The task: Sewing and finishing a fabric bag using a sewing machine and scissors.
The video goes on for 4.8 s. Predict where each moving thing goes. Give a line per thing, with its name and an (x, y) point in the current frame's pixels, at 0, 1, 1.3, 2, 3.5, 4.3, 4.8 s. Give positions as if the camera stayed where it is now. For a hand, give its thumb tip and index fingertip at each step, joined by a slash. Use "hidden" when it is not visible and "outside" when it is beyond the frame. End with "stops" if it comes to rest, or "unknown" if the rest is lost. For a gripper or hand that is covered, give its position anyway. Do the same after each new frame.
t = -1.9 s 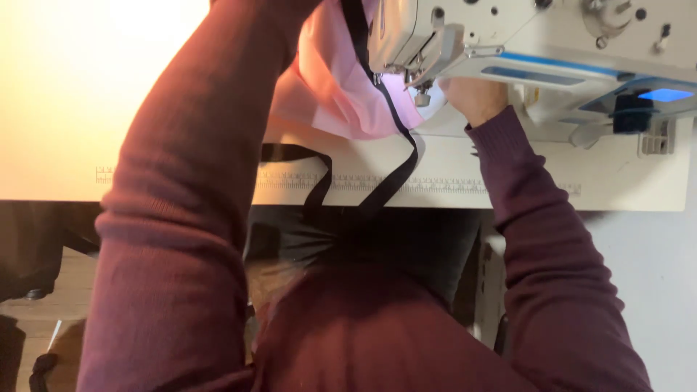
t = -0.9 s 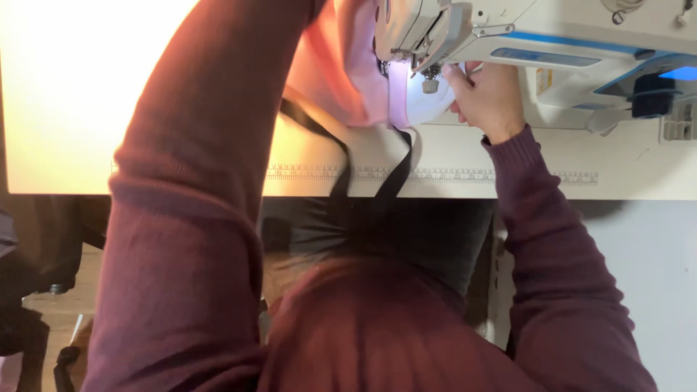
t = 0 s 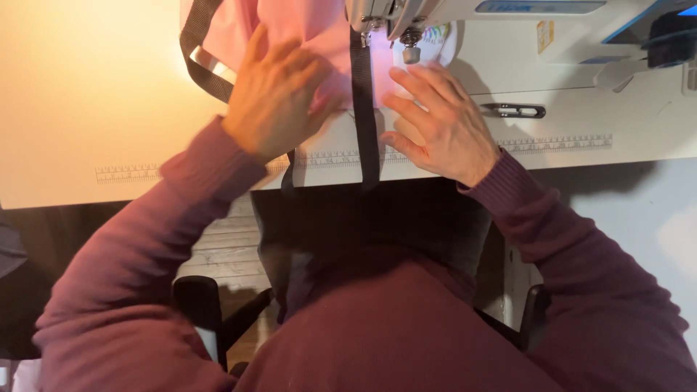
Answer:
pink fabric bag with black straps: (321, 46) (325, 65) (328, 64) (333, 64) (336, 61) hidden hidden
left hand: (346, 110)/(338, 70) (359, 117)/(350, 31) stops
right hand: (382, 136)/(388, 95) (378, 142)/(386, 96) (382, 139)/(388, 94) (567, 138)/(579, 104) (580, 122)/(582, 90) (572, 130)/(614, 81) (573, 130)/(616, 80)

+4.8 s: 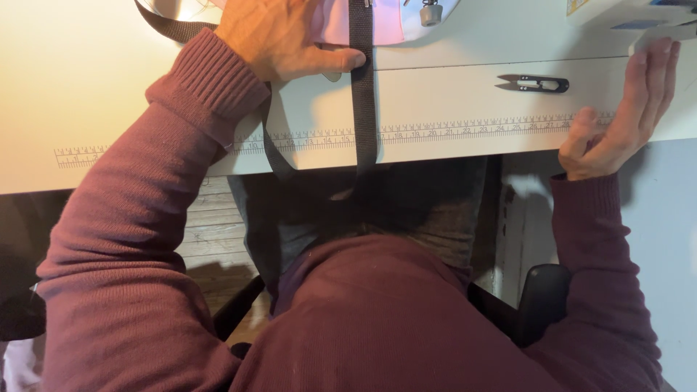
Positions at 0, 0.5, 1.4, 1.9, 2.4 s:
right hand: (587, 109)/(641, 52) (587, 111)/(640, 53) (586, 114)/(639, 57) (587, 111)/(619, 61) (589, 109)/(609, 64)

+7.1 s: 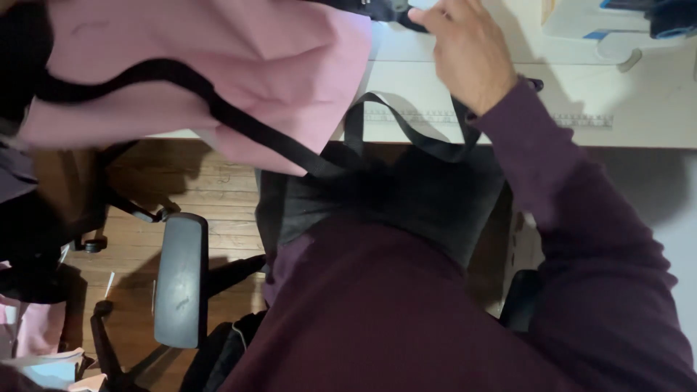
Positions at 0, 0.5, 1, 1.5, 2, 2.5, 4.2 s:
pink fabric bag with black straps: (202, 71) (311, 101) (254, 99) (252, 95) (239, 86) (254, 86) (259, 83)
right hand: (443, 36)/(417, 17) (376, 71)/(378, 41) (348, 126)/(339, 82) (349, 155)/(336, 96) (347, 160)/(339, 99) (475, 82)/(485, 45) (566, 81)/(593, 63)

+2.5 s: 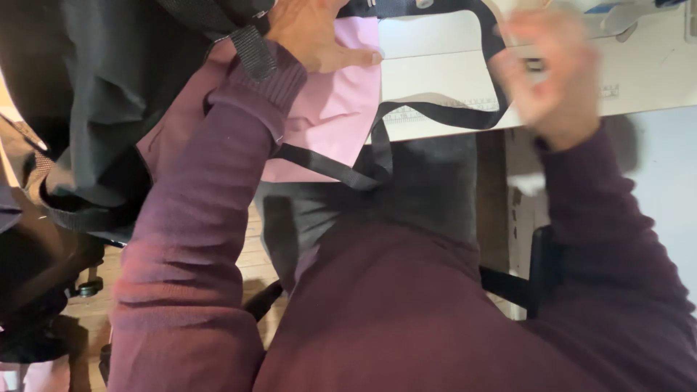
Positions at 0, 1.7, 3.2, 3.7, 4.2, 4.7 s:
left hand: (372, 58)/outside (379, 47)/(344, 5) (378, 54)/(344, 11) (379, 51)/(339, 35) (379, 57)/(346, 13) (378, 56)/(345, 20)
right hand: (496, 68)/(505, 31) (573, 56)/(596, 35) (571, 58)/(581, 53) (578, 65)/(581, 67) (576, 64)/(578, 75) (573, 65)/(578, 67)

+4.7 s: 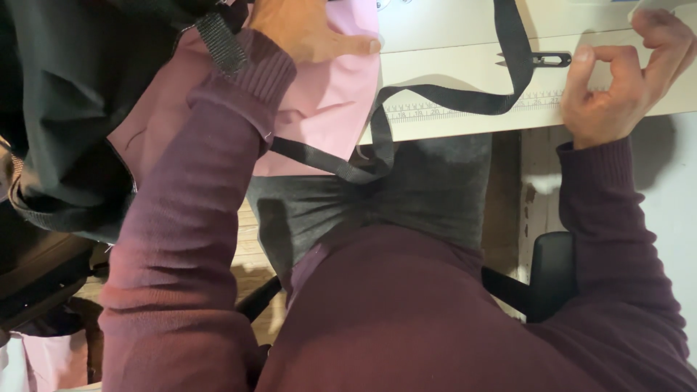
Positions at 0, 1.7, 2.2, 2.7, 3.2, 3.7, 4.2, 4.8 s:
pink fabric bag with black straps: (251, 91) (253, 94) (249, 93) (237, 104) (186, 117) (157, 118) (156, 123) (144, 114)
black thread snips: (538, 59) (538, 59) (538, 59) (538, 59) (530, 57) (347, 58) (305, 51) (357, 45)
left hand: (370, 50)/(335, 9) (369, 48)/(332, 9) (365, 52)/outside (358, 60)/outside (304, 95)/(294, 1) (270, 122)/(278, 59) (274, 125)/(281, 67) (266, 116)/(261, 62)

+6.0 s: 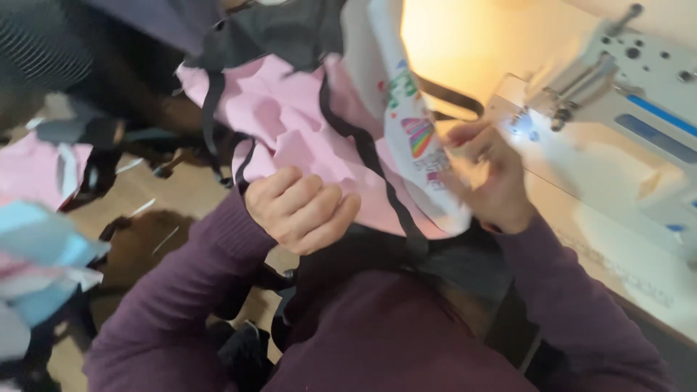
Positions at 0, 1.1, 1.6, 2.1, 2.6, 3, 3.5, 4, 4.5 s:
pink fabric bag with black straps: (327, 131) (242, 240) (193, 259) outside hidden hidden hidden hidden hidden
black thread snips: hidden (324, 136) (305, 129) hidden hidden hidden hidden hidden hidden
left hand: (350, 186)/(351, 178) (204, 345)/(195, 334) (62, 330)/(45, 356) outside unknown
right hand: (437, 176)/(467, 159) (312, 153)/(328, 150) (299, 162)/(307, 152) (138, 158)/(149, 148) outside outside unknown

